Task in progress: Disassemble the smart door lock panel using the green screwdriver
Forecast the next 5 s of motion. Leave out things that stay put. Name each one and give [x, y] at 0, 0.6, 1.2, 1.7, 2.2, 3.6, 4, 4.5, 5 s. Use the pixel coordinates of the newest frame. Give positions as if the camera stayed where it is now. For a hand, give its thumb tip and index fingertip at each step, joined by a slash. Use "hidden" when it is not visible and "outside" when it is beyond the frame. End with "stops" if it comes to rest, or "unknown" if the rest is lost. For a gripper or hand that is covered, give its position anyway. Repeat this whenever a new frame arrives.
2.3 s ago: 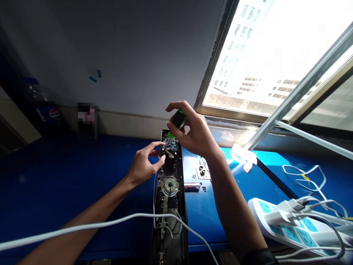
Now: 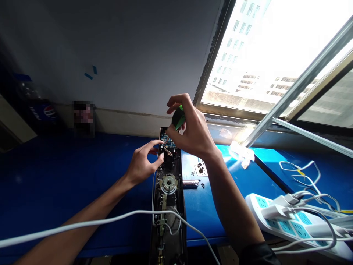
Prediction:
green and black screwdriver: [177, 121] [177, 121] [173, 121] [174, 120] [187, 115] [220, 143] stops
left hand: [163, 155]/[164, 144] [163, 155]/[164, 144] [163, 155]/[164, 144] [163, 155]/[164, 144] [163, 149]/[163, 147] [194, 160]/[196, 164] [190, 164]/[193, 169] [190, 168]/[192, 171] [188, 166]/[192, 169]
right hand: [174, 126]/[167, 107] [172, 126]/[166, 109] [170, 127]/[161, 110] [171, 127]/[163, 107] [184, 118]/[180, 99] [215, 144]/[212, 134] stops

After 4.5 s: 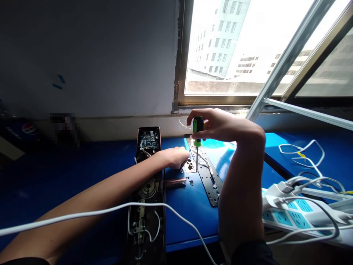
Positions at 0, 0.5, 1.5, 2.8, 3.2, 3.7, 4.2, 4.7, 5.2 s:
green and black screwdriver: [198, 134] [197, 135] [197, 134] [180, 135] [177, 135] [175, 137] [174, 159] [172, 179] [171, 185]
smart door lock panel: [147, 195] [147, 195] [147, 195] [148, 196] [141, 192] [138, 182] [143, 178] stops
left hand: [177, 166]/[179, 169] [174, 164]/[178, 168] [176, 164]/[179, 169] [163, 173]/[164, 153] [159, 169]/[155, 142] [156, 159]/[152, 135] [156, 158]/[153, 139] [148, 154]/[150, 141] [145, 155]/[148, 141]
right hand: [193, 138]/[189, 128] [192, 138]/[189, 128] [194, 138]/[189, 128] [171, 139]/[173, 133] [168, 139]/[170, 134] [169, 142]/[168, 136] unknown

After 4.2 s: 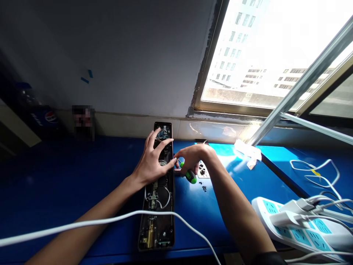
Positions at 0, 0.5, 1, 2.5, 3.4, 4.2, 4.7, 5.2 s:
green and black screwdriver: [188, 162] [184, 182] [183, 188] stops
black plastic cover: hidden hidden hidden hidden [162, 148] [201, 174] [206, 195] [206, 197]
left hand: [174, 159]/[172, 141] [166, 155]/[169, 142] [163, 155]/[167, 142] [157, 156]/[163, 138] [150, 150]/[158, 135] [188, 169]/[195, 171] [198, 184]/[199, 194] [190, 178]/[193, 182]

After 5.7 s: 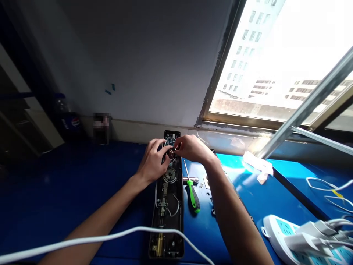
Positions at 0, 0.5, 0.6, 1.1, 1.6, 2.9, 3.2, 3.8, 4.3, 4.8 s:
small black motor module: [172, 153] [170, 153] [170, 154] [168, 153] [168, 153] [196, 173] [195, 173] [194, 172] [194, 172] hidden
left hand: [167, 154]/[172, 147] [163, 154]/[168, 152] [164, 154]/[168, 151] [164, 155]/[168, 151] [163, 155]/[170, 149] [188, 174]/[192, 174] [187, 174]/[191, 175] [187, 174]/[190, 174] [185, 172]/[190, 172] [166, 150]/[167, 138]
right hand: [178, 151]/[174, 150] [176, 154]/[171, 154] [175, 154]/[172, 154] [174, 154]/[173, 155] [177, 155]/[171, 153] [193, 171]/[194, 168] [194, 173]/[194, 171] [193, 173]/[194, 171] unknown

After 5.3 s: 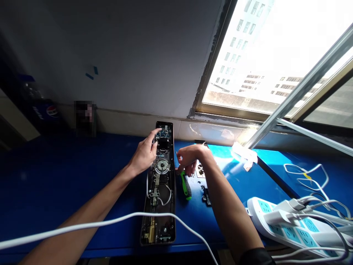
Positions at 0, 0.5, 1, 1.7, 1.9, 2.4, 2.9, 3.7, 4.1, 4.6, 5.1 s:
green and black screwdriver: [185, 183] [188, 166] [189, 153] [199, 127] [201, 117] [193, 118] [188, 118] [189, 118] [188, 114] stops
smart door lock panel: [162, 176] [157, 178] [154, 187] [159, 196] stops
left hand: [157, 143]/[161, 129] [155, 144]/[160, 127] [151, 145]/[153, 122] [155, 149]/[162, 133] [156, 150]/[163, 134] [164, 155]/[172, 141] [166, 158]/[175, 145] [166, 157]/[173, 144] [165, 154]/[171, 142] [163, 151]/[169, 143] [162, 149]/[167, 145]
right hand: [177, 173]/[179, 172] [180, 160]/[178, 158] [181, 150]/[178, 141] [191, 123]/[194, 115] [193, 115]/[196, 101] [185, 118]/[187, 105] [181, 119]/[181, 107] [170, 117]/[181, 108] [174, 111]/[181, 106] [174, 110]/[182, 104] [174, 109]/[179, 105]

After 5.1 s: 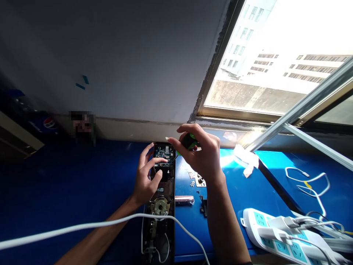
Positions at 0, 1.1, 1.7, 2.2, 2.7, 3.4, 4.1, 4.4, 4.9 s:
right hand: [171, 140]/[176, 136] [182, 152]/[180, 137] [183, 150]/[180, 142] [183, 149]/[179, 137] [179, 150]/[180, 138] [181, 150]/[177, 136] [183, 150]/[178, 135] [185, 149]/[179, 134] [181, 149]/[180, 137]

